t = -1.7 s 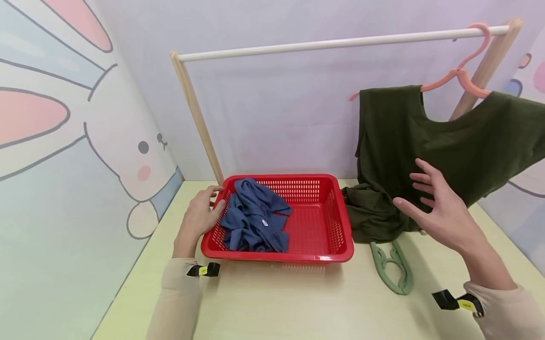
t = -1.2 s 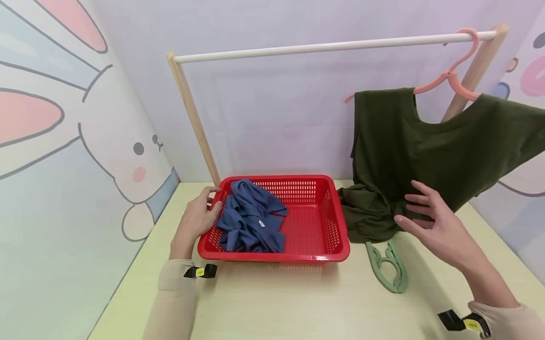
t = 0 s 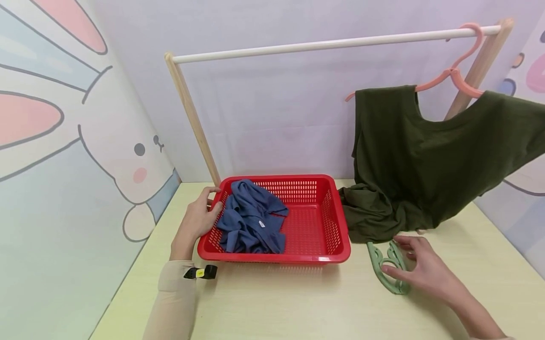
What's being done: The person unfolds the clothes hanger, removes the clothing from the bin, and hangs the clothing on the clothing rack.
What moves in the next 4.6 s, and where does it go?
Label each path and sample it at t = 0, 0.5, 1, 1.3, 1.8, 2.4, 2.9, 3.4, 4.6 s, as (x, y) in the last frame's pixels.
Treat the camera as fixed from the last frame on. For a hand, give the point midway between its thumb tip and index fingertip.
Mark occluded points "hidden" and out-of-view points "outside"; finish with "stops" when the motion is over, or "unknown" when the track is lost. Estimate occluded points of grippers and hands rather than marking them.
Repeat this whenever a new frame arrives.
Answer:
green folding hanger: (390, 270) (393, 268) (395, 265) (398, 263) (404, 238) (396, 202) (392, 189) (382, 173) (378, 171)
left hand: (218, 197) (218, 197) (218, 198) (218, 198) (218, 198) (218, 198) (218, 198) (218, 198) (225, 186)
right hand: (393, 258) (392, 264) (397, 266) (401, 265) (406, 241) (398, 203) (393, 191) (385, 173) (380, 170)

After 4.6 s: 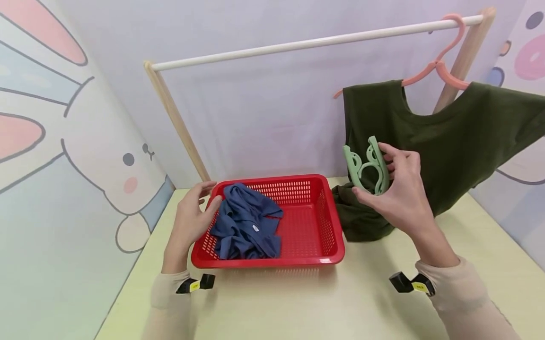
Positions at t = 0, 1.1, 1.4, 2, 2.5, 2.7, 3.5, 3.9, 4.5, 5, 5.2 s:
green folding hanger: (367, 170) (338, 188) (335, 190) (328, 190) (322, 196) (320, 196) (307, 191) (304, 186) (305, 182) (315, 164) (317, 160)
left hand: (216, 191) (317, 177) (316, 179) (311, 179) (313, 181) (312, 182) (278, 165) (270, 161) (265, 160) (266, 176) (271, 183)
right hand: (370, 167) (339, 185) (334, 186) (336, 184) (338, 173) (334, 180) (354, 175) (360, 181) (359, 189) (371, 174) (372, 172)

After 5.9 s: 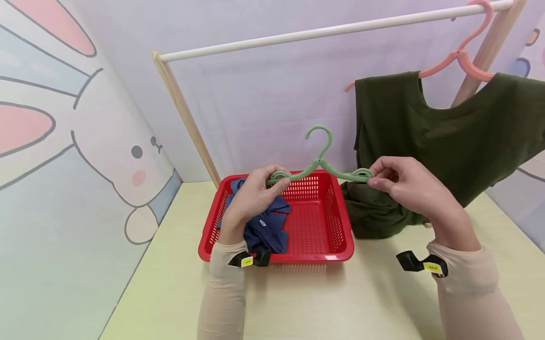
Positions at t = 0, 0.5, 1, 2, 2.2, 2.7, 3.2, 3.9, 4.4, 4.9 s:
green folding hanger: (319, 161) (322, 165) (320, 161) (296, 151) (294, 148) (289, 144) (288, 142) (302, 154) (308, 157) (311, 161)
left hand: (292, 182) (292, 182) (292, 180) (269, 173) (267, 171) (262, 166) (262, 165) (273, 174) (280, 176) (282, 173)
right hand: (371, 183) (360, 179) (361, 170) (389, 157) (390, 157) (388, 158) (385, 164) (389, 162) (368, 180) (373, 184)

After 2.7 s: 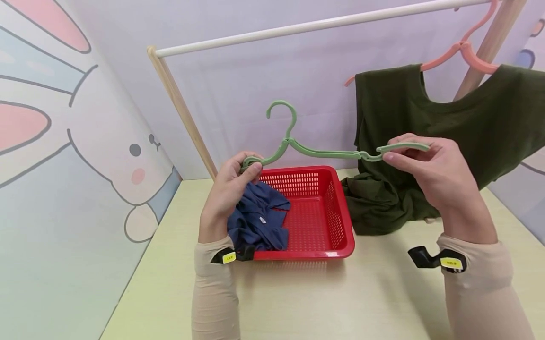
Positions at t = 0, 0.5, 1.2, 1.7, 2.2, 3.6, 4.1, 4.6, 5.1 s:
green folding hanger: (288, 141) (287, 138) (302, 151) (308, 154) (311, 157) (312, 157) (317, 154) (326, 143) (337, 131)
left hand: (261, 164) (262, 163) (273, 171) (279, 173) (281, 170) (271, 157) (253, 153) (248, 154) (247, 156)
right hand: (390, 154) (386, 160) (390, 158) (368, 177) (373, 181) (375, 182) (381, 179) (390, 173) (399, 165)

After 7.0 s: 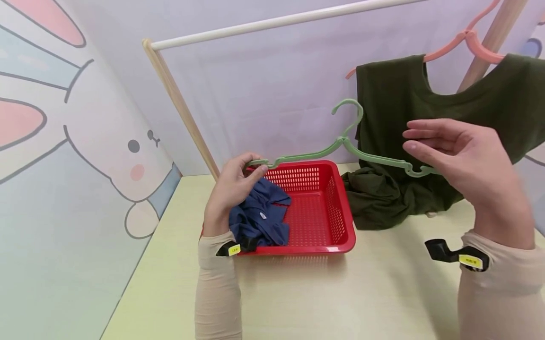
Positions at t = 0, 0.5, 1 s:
green folding hanger: (343, 139) (364, 152) (370, 156)
left hand: (268, 166) (282, 171) (287, 173)
right hand: (410, 141) (378, 155) (367, 160)

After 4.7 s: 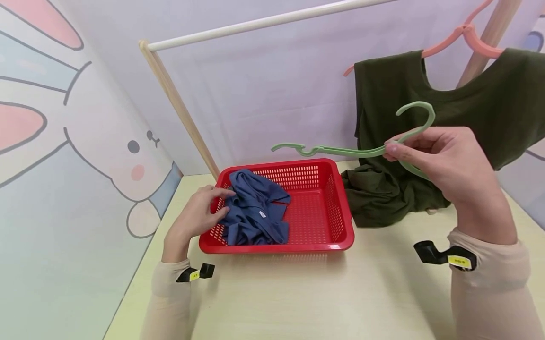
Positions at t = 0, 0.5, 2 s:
left hand: (229, 203) (231, 197) (234, 166)

